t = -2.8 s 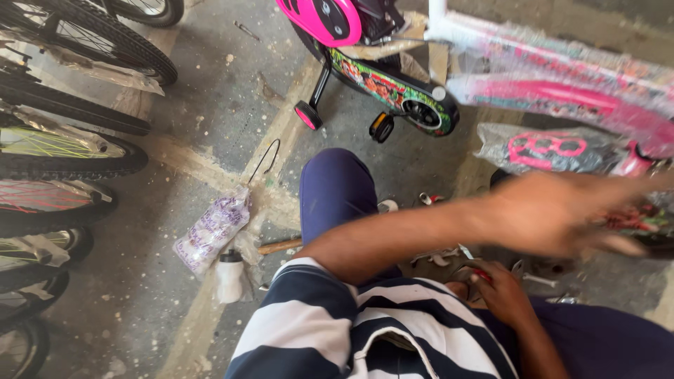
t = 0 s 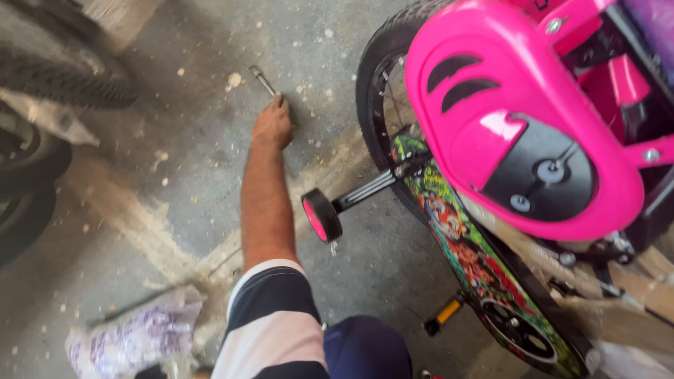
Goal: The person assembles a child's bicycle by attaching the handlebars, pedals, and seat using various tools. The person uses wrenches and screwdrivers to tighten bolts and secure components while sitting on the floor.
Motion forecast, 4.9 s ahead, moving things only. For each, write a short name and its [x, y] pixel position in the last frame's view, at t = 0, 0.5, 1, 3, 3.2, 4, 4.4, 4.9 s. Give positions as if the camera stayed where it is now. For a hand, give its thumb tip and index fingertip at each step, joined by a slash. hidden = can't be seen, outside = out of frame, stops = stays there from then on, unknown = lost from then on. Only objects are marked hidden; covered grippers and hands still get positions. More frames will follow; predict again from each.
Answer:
pink and white child's bicycle: [621, 305] [622, 269] [615, 311] hidden outside outside outside outside
small metal socket wrench: [265, 83] [248, 223] [280, 339] hidden hidden hidden hidden hidden
long offset ring spanner: hidden hidden hidden [435, 374] [421, 365] [465, 283] [481, 311] [475, 327]
left hand: [292, 120]/[283, 100] [271, 233]/[272, 227] [303, 338]/[302, 330] unknown

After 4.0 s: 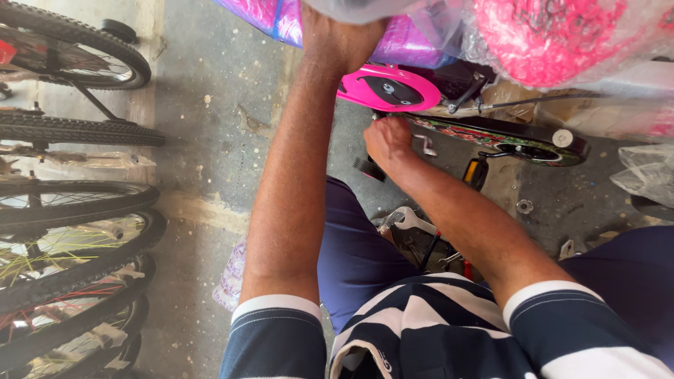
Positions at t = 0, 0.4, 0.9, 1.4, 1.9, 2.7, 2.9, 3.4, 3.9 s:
pink and white child's bicycle: [595, 105] [593, 107] [585, 121] [543, 128] [552, 119] [582, 128] [594, 127] [563, 122] [561, 123]
long offset ring spanner: [400, 134] [413, 142] [423, 156] [407, 149] [404, 154] [409, 151] [412, 152] [411, 149] [405, 145]
left hand: [387, 6]/[374, 4] [386, 16]/[380, 10] [388, 11]/[374, 4] [392, 8]/outside [378, 8]/outside [380, 13]/outside [389, 31]/outside [384, 12]/outside [379, 17]/outside
right hand: [380, 140]/[382, 145] [404, 146]/[407, 151] [413, 160]/[417, 158] [395, 150]/[401, 152] [393, 160]/[404, 162] [394, 150]/[403, 157] [394, 152]/[406, 160] [397, 149]/[399, 152] [397, 146]/[403, 156]

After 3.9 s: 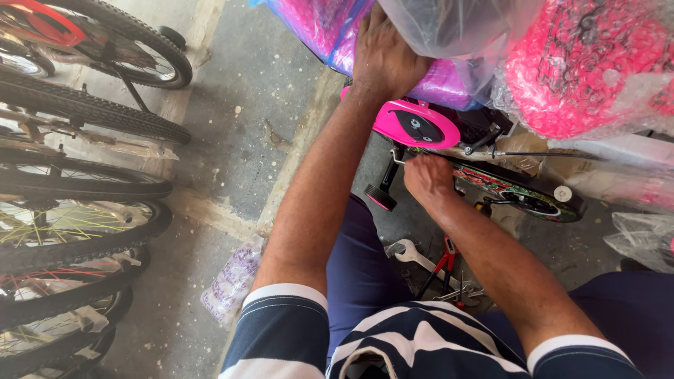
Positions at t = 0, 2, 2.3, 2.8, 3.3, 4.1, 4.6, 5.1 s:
pink and white child's bicycle: [584, 163] [589, 163] [580, 167] [588, 169] [598, 172] [581, 176] [596, 182] [602, 183]
long offset ring spanner: [427, 171] [546, 233] [612, 227] outside outside [667, 206] outside [607, 223]
left hand: [430, 48]/[420, 20] [423, 29]/[407, 9] [437, 170]/[421, 151] [428, 174]/[423, 163] [478, 192]/[474, 178] [634, 270]/[620, 243] [530, 277]/[523, 257] [357, 152]/[359, 146]
right hand: [419, 171]/[423, 181] [532, 231]/[540, 224] outside outside outside [665, 198]/outside outside outside

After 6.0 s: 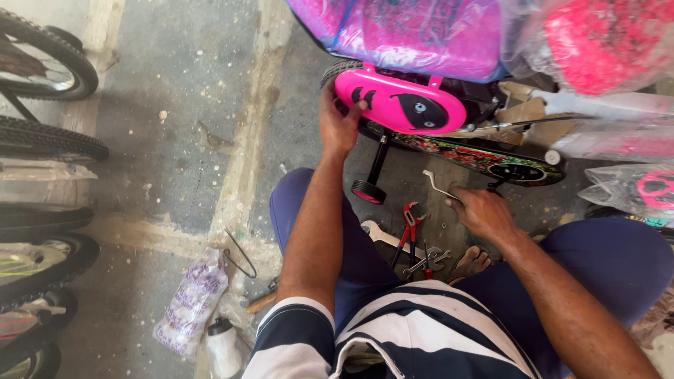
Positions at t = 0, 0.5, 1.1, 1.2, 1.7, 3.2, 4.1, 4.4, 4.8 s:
pink and white child's bicycle: [574, 121] [573, 125] [575, 128] [572, 126] [576, 107] [631, 124] [633, 144] [637, 124] [649, 125]
long offset ring spanner: [463, 203] [428, 168] [416, 162] [412, 159] [414, 196] [498, 207] [560, 245] [577, 255] [614, 256]
left hand: [365, 102]/[338, 77] [381, 136]/[376, 123] [388, 125]/[379, 125] [386, 125]/[377, 124] [385, 118]/[373, 120] [474, 85]/[467, 28] outside outside outside
right hand: [446, 201]/[453, 198] [411, 163]/[415, 164] [400, 155]/[405, 163] [401, 156]/[403, 163] [406, 198]/[406, 200] [476, 207]/[482, 202] [534, 257]/[530, 252] [564, 252]/[552, 249] [596, 247]/[592, 248]

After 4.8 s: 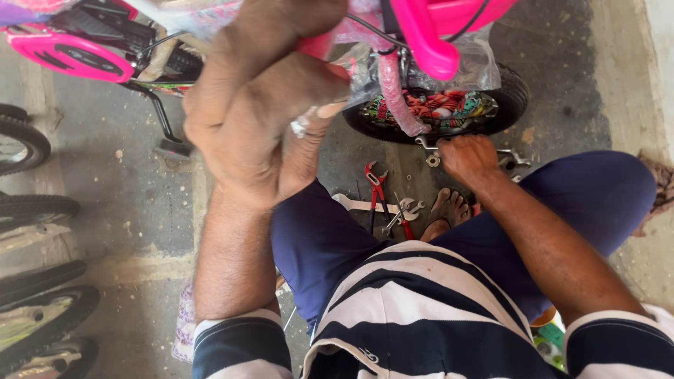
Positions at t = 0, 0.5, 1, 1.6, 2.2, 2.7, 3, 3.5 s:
pink and white child's bicycle: [216, 32] [146, 62] [112, 104] [85, 62] [112, 55] [120, 65] [123, 39] [71, 47]
long offset ring spanner: [471, 153] [478, 148] [473, 158] [485, 146] [440, 128] [438, 144] [439, 154] [436, 135]
left hand: [354, 98]/[332, 75] [330, 123]/[313, 99] [344, 129]/[327, 89] [35, 123]/[29, 109] [64, 128]/[69, 113] [74, 122]/[65, 108] [79, 130]/[61, 115] [96, 96]/[50, 75]
right hand: [447, 151]/[448, 153] [447, 149]/[454, 148] [428, 162]/[443, 159] [475, 143]/[468, 145] [425, 108]/[424, 126] [422, 123]/[420, 130] [421, 135]/[421, 144] [399, 150]/[417, 129]

